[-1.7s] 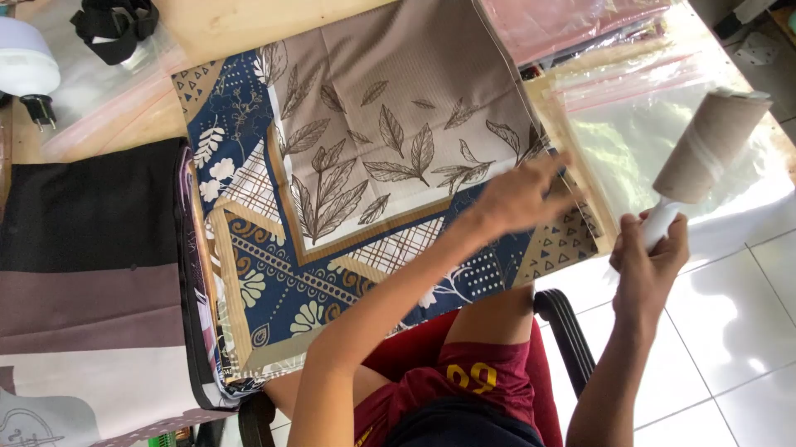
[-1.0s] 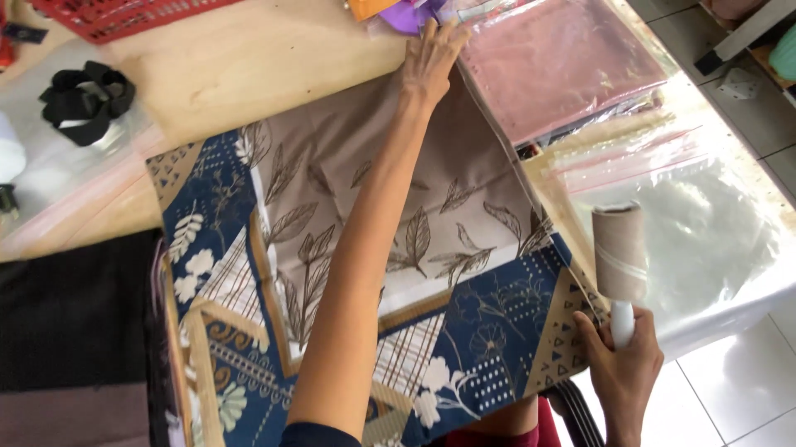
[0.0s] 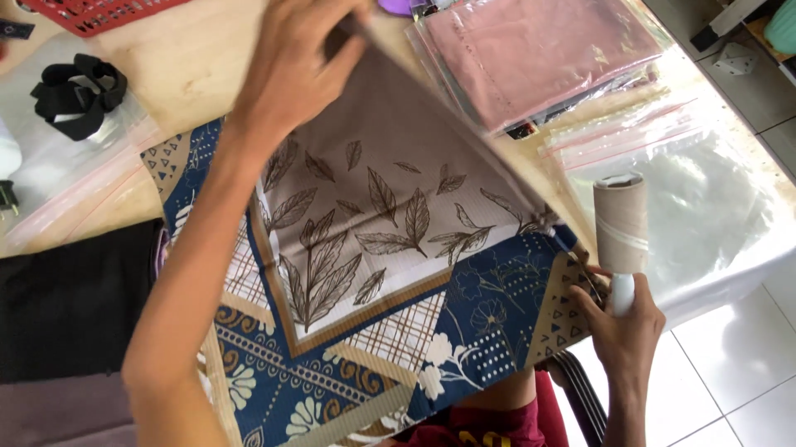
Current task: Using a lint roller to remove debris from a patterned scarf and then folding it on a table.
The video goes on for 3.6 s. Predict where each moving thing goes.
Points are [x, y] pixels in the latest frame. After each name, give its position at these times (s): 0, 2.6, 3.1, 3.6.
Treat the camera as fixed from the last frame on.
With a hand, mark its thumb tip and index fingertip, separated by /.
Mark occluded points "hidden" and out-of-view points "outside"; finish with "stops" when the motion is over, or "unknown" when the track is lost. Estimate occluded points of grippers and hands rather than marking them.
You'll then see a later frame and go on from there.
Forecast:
brown and navy patterned scarf: [367, 242] outside [368, 426] [407, 303]
lint roller with white handle: [621, 243] outside stops
right hand: [570, 291]/[601, 271] [693, 326]/[667, 329] [621, 146]/[621, 147] [448, 130]/[442, 125]

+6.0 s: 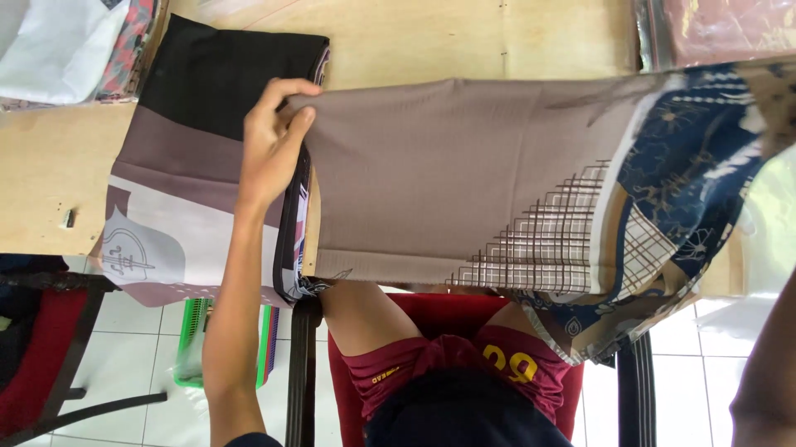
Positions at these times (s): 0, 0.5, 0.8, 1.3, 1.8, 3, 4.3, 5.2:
brown and navy patterned scarf: [522, 192] [523, 215] [531, 203] [527, 205] [533, 204] [530, 206] [529, 204] [514, 207]
left hand: [308, 105]/[319, 93] [320, 151]/[304, 132] [320, 117]/[317, 110] [363, 151]/[353, 143] [387, 170]/[398, 147] [343, 115]/[321, 92] [341, 110]/[330, 88] [341, 117]/[331, 94]

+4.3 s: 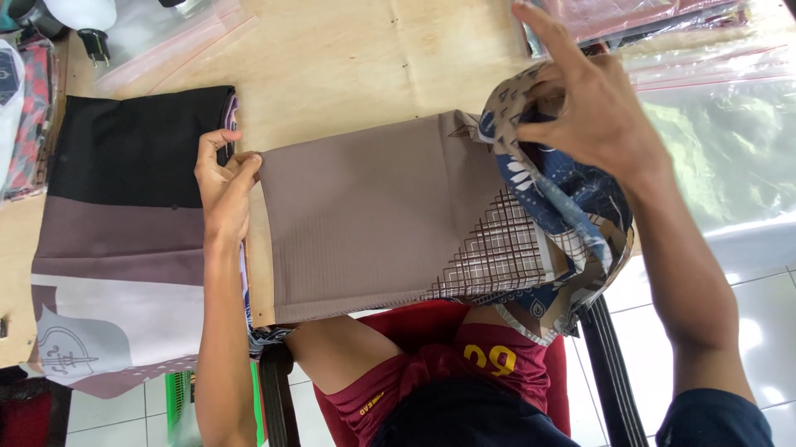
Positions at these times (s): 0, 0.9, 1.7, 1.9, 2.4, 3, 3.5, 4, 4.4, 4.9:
brown and navy patterned scarf: [454, 211] [446, 215] [439, 210] [447, 206] [490, 356] [450, 283] [441, 215] [448, 216] stops
lint roller with white handle: [548, 105] [548, 105] [548, 105] [548, 105] [548, 105] [548, 105] [548, 105] [548, 105] [581, 120] [621, 91]
left hand: [256, 158]/[237, 141] [258, 165]/[240, 146] [237, 172]/[235, 136] [245, 171]/[246, 143] [109, 379]/[112, 364] [177, 234]/[187, 224] [250, 187]/[258, 185] [256, 184]/[262, 180] [257, 184]/[262, 177] [259, 186]/[267, 163]
right hand: [514, 128]/[520, 8] [472, 102]/[457, 105] [541, 79]/[531, 80] [660, 72]/[669, 46] unknown

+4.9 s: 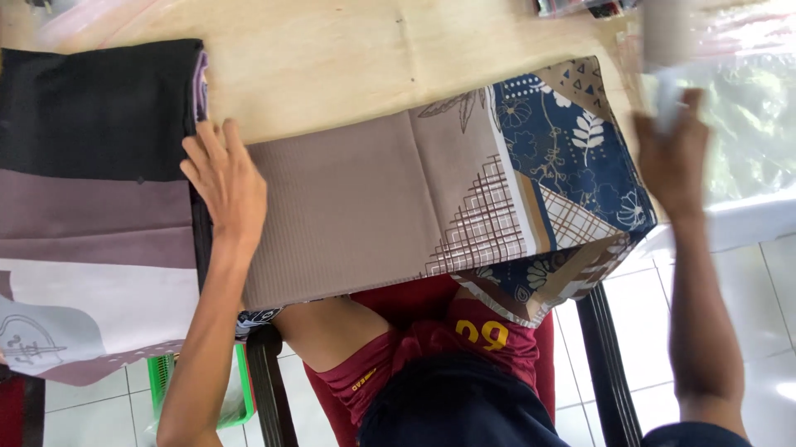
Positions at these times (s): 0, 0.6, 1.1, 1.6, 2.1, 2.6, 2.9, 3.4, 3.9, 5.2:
brown and navy patterned scarf: [442, 192] [427, 194] [437, 204] [424, 189] [427, 190] [422, 195] stops
lint roller with white handle: [668, 52] [699, 107] [638, 336] [484, 308] [505, 309] [509, 336] [495, 318] [501, 219] [651, 170] [622, 207]
left hand: [232, 158]/[239, 131] [402, 192]/[396, 147] [398, 190]/[393, 147] [399, 190]/[393, 149] [401, 189]/[395, 149] [400, 189]/[395, 150] [427, 182]/[426, 138] [435, 168]/[446, 129] stops
right hand: [637, 112]/[662, 101] [605, 121]/[616, 132] [537, 307]/[534, 326] [475, 291]/[476, 280] [481, 269]/[488, 262] [486, 273]/[487, 281] [484, 340]/[488, 317] [512, 287]/[517, 270] [629, 255]/[642, 246] [629, 282]/[634, 270]

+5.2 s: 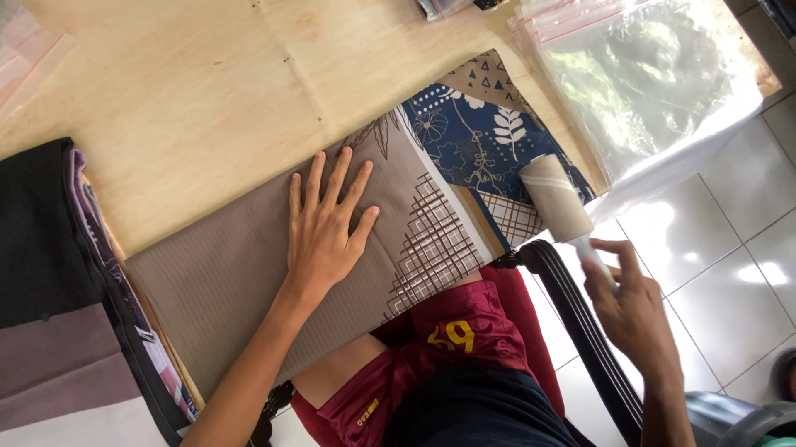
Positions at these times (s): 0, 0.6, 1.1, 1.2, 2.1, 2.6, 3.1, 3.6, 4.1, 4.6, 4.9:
lint roller with white handle: [563, 212] [574, 204] [448, 251] [482, 227] [505, 178] [466, 156] [464, 120] [504, 97] [523, 86] [492, 175] [593, 143]
left hand: [376, 209]/[369, 164] [376, 210]/[370, 165] [375, 208]/[371, 163] [375, 209]/[371, 164] [374, 207]/[367, 163] [359, 199]/[343, 151] [348, 197]/[333, 153] [357, 198]/[334, 150] stops
right hand: [591, 263]/[592, 247] [596, 254]/[598, 239] [485, 308]/[484, 280] [505, 288]/[509, 262] [516, 248]/[521, 220] [481, 233]/[487, 200] [489, 177]/[488, 160] [513, 167]/[517, 149] [533, 149]/[538, 128] [510, 237]/[517, 212] [595, 212]/[611, 189]

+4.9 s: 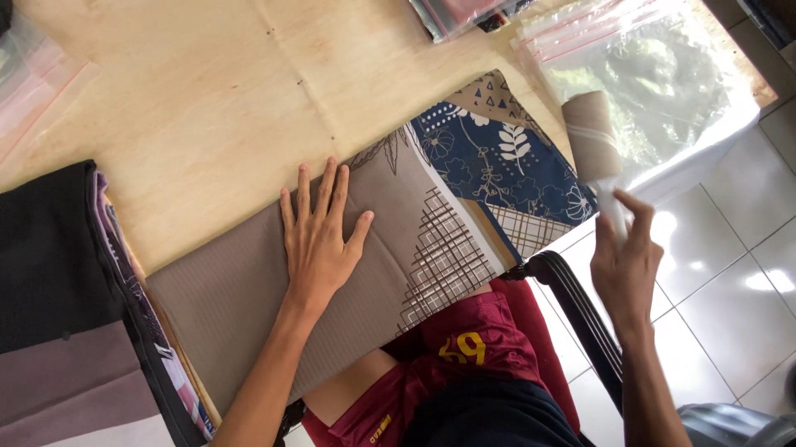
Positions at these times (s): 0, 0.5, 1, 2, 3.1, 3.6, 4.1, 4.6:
lint roller with white handle: [596, 154] [440, 247] [481, 226] [480, 214] [519, 227] [572, 200] [488, 253] [587, 192]
left hand: [370, 212]/[345, 164] [372, 222]/[368, 176] stops
right hand: [600, 221]/[616, 197] [480, 304]/[475, 273] [511, 297]/[513, 266] [511, 279]/[511, 251] [534, 307]/[542, 279] [580, 262]/[589, 237] [523, 317]/[526, 288] [599, 256]/[609, 235]

